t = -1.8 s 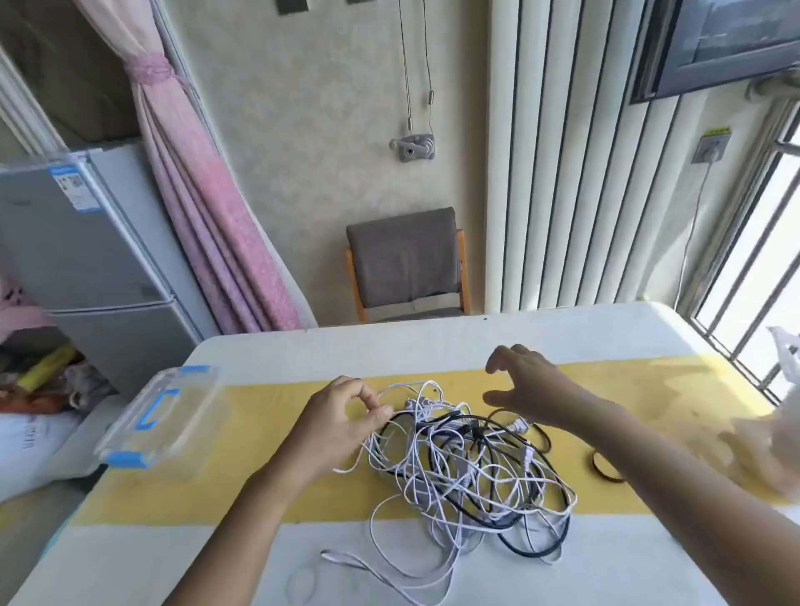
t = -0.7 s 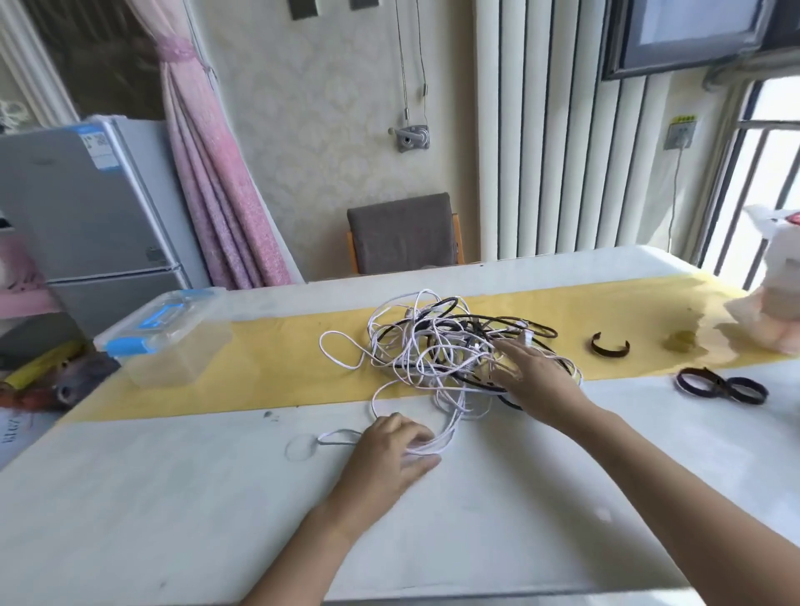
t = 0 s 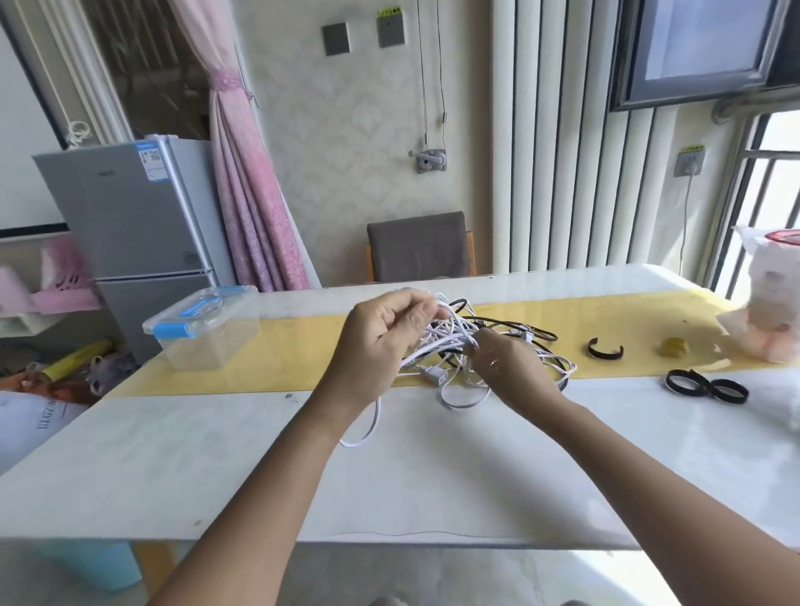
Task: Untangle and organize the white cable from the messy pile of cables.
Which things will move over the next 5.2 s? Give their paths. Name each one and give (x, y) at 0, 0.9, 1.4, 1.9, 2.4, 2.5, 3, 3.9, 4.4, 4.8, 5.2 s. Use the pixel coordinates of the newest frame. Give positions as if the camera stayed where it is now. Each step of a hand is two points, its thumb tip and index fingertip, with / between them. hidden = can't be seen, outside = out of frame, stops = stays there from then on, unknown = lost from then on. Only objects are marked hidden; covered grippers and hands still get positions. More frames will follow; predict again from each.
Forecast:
tangled bunch of white and black cables: (469, 344) (496, 343) (496, 343) (496, 343) (496, 343) (496, 343) (481, 343) (488, 327) (499, 360) (480, 359) (451, 319)
white power cable with plug: (431, 331) (481, 331) (450, 284) (416, 229) (485, 273) (460, 275) (411, 206) (433, 234) (426, 389) (430, 405) (396, 310)
left hand: (430, 302)/(445, 319) (284, 350)/(288, 340) (421, 275)/(429, 302) (268, 244)/(280, 252) (353, 327)/(364, 322) (400, 305)/(405, 290) (314, 165)/(327, 180) (378, 242)/(383, 241) (451, 314)/(466, 331) (421, 324)/(436, 334) (367, 305)/(384, 311)
right hand: (468, 349)/(476, 362) (521, 261)/(539, 309) (484, 309)/(483, 305) (561, 211)/(556, 205) (495, 251)/(503, 260) (469, 260)/(481, 266) (505, 262)/(511, 285) (462, 194)/(469, 208) (502, 356)/(517, 301) (526, 389)/(531, 363) (514, 315)/(513, 293)

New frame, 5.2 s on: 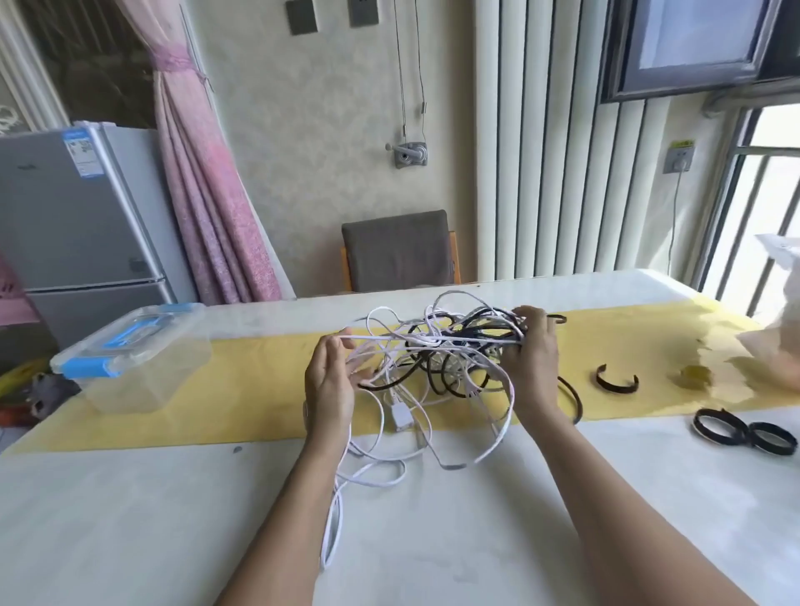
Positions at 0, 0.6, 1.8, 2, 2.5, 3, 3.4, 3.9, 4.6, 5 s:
tangled bunch of white and black cables: (438, 352) (465, 369) (462, 366) (443, 369) (447, 390) (383, 388) (398, 291) (424, 373) (405, 403) (406, 404)
white power cable with plug: (369, 344) (403, 416) (450, 353) (444, 321) (476, 323) (420, 359) (427, 194) (482, 301) (515, 481) (544, 479)
left hand: (333, 338)/(354, 346) (422, 400)/(442, 432) (384, 369)/(381, 389) (406, 350)/(390, 345) (445, 383)/(434, 397) (310, 334)/(314, 342) (299, 218)/(323, 229) (364, 375)/(355, 364) (324, 443)/(320, 450) (306, 431)/(305, 452)
right hand: (513, 346)/(512, 318) (509, 355)/(493, 343) (530, 333)/(538, 339) (496, 326)/(510, 344) (498, 372)/(517, 379) (470, 366)/(468, 393) (507, 189)/(510, 196) (528, 282)/(540, 327) (564, 439)/(556, 435) (529, 403)/(549, 398)

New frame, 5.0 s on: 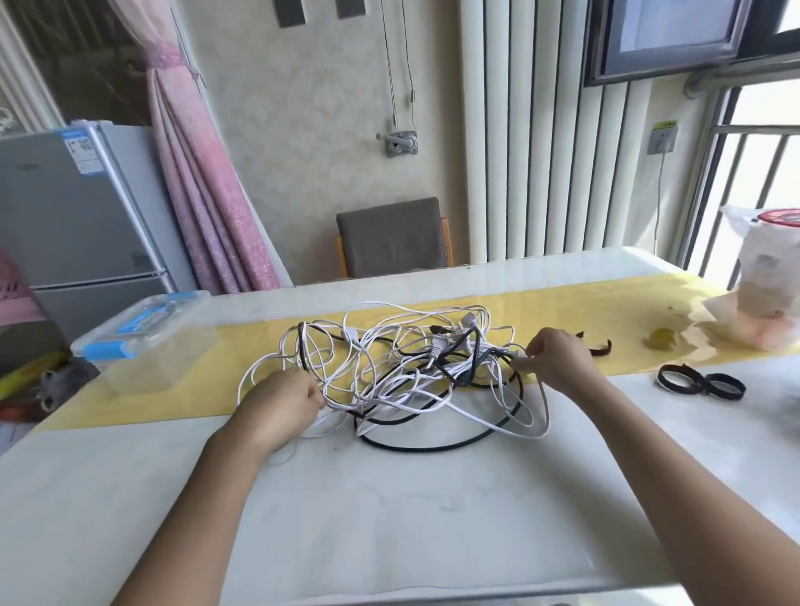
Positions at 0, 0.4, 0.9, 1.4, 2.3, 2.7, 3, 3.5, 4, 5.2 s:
tangled bunch of white and black cables: (400, 370) (392, 364) (408, 367) (403, 342) (398, 343) (385, 351) (385, 351) (391, 351) (398, 356) (413, 363)
white power cable with plug: (525, 431) (536, 393) (543, 375) (563, 379) (553, 398) (531, 426) (441, 416) (549, 258) (451, 315) (490, 396)
left hand: (311, 394)/(311, 412) (492, 333)/(482, 322) (478, 354)/(457, 315) (425, 348)/(438, 355) (435, 330)/(430, 310) (408, 435)/(409, 411) (427, 413)/(420, 414) (286, 359)/(288, 378) (424, 285)/(401, 311) (435, 300)/(421, 326)
right hand: (511, 366)/(530, 360) (504, 341)/(506, 348) (527, 294)/(521, 307) (556, 316)/(546, 324) (537, 277)/(520, 283) (571, 358)/(562, 370) (457, 421)/(453, 412) (593, 236)/(578, 259) (442, 281)/(420, 307) (418, 273)/(415, 286)

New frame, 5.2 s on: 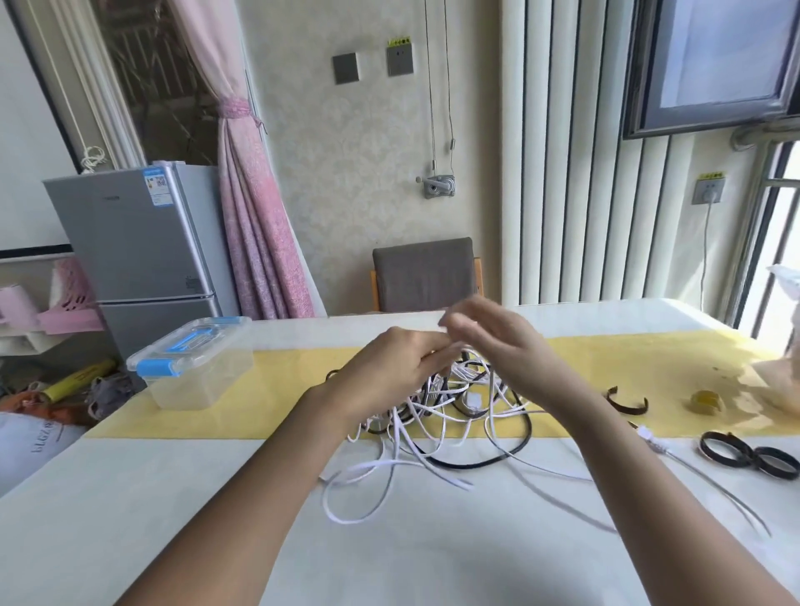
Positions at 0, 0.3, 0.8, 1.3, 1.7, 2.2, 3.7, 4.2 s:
tangled bunch of white and black cables: (438, 406) (432, 393) (436, 386) (432, 383) (438, 390) (436, 391) (433, 393) (436, 385)
white power cable with plug: (512, 450) (512, 463) (549, 434) (556, 448) (551, 452) (584, 460) (580, 457) (559, 423)
left hand: (462, 348)/(447, 371) (437, 426)/(409, 424) (373, 353)/(362, 349) (452, 396)/(438, 394) (441, 387)/(436, 373) (361, 360)/(349, 379) (350, 394)/(346, 372) (455, 368)/(428, 327)
right hand: (448, 321)/(444, 332) (455, 372)/(497, 387) (538, 350)/(553, 367) (451, 394)/(455, 405) (501, 362)/(492, 368) (606, 348)/(603, 351) (618, 316)/(591, 332) (559, 320)/(552, 340)

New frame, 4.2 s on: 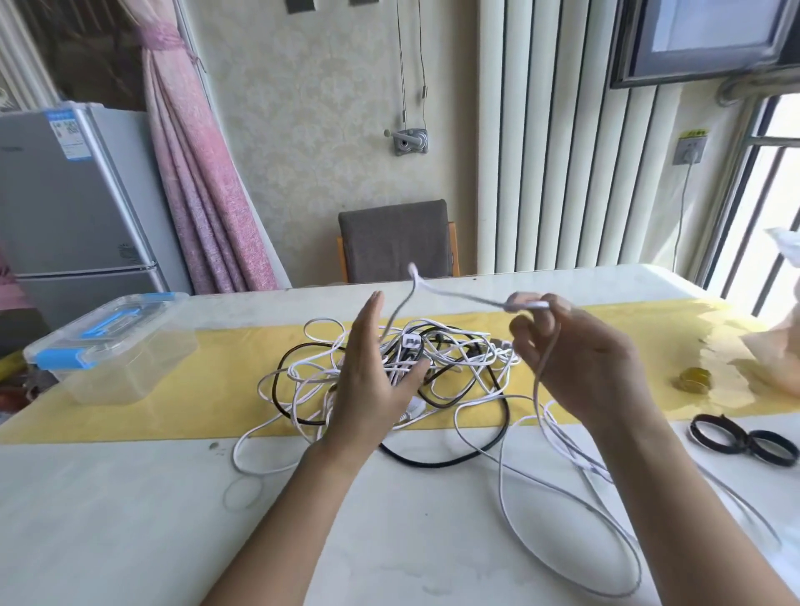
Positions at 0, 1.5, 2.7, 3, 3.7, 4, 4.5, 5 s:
white power cable with plug: (550, 431) (550, 459) (546, 444) (546, 447) (553, 460) (560, 497) (598, 514) (549, 473)
left hand: (423, 355)/(391, 305) (365, 360)/(343, 386) (317, 353)/(313, 339) (354, 352)/(342, 354) (444, 387)/(426, 358) (457, 415)/(448, 404) (504, 445)/(477, 498) (427, 369)/(432, 387)
right hand: (552, 299)/(542, 324) (573, 344)/(551, 318) (534, 296)/(548, 328) (558, 305)/(571, 335) (526, 301)/(536, 342) (486, 417)/(491, 417) (548, 366)/(555, 390) (515, 297)/(499, 304)

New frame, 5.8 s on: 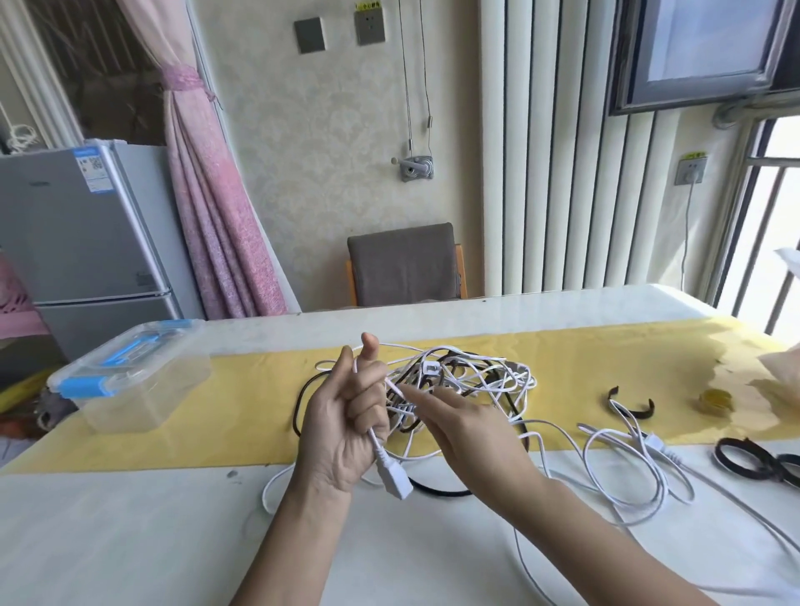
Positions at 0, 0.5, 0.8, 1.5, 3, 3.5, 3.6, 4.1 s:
white power cable with plug: (569, 469) (583, 480) (572, 462) (444, 387) (434, 411) (402, 426) (410, 428) (450, 439)
left hand: (370, 351)/(396, 342) (373, 357)/(399, 373) (426, 379)/(427, 433) (415, 386)/(456, 383) (413, 379)/(452, 369) (394, 370)/(413, 355) (410, 376)/(425, 366) (449, 406)/(462, 463)
right hand: (416, 406)/(400, 389) (401, 473)/(408, 485) (418, 425)/(424, 436) (492, 357)/(477, 350) (469, 395)/(473, 404) (428, 450)/(438, 456) (431, 461)/(433, 463) (459, 415)/(472, 413)

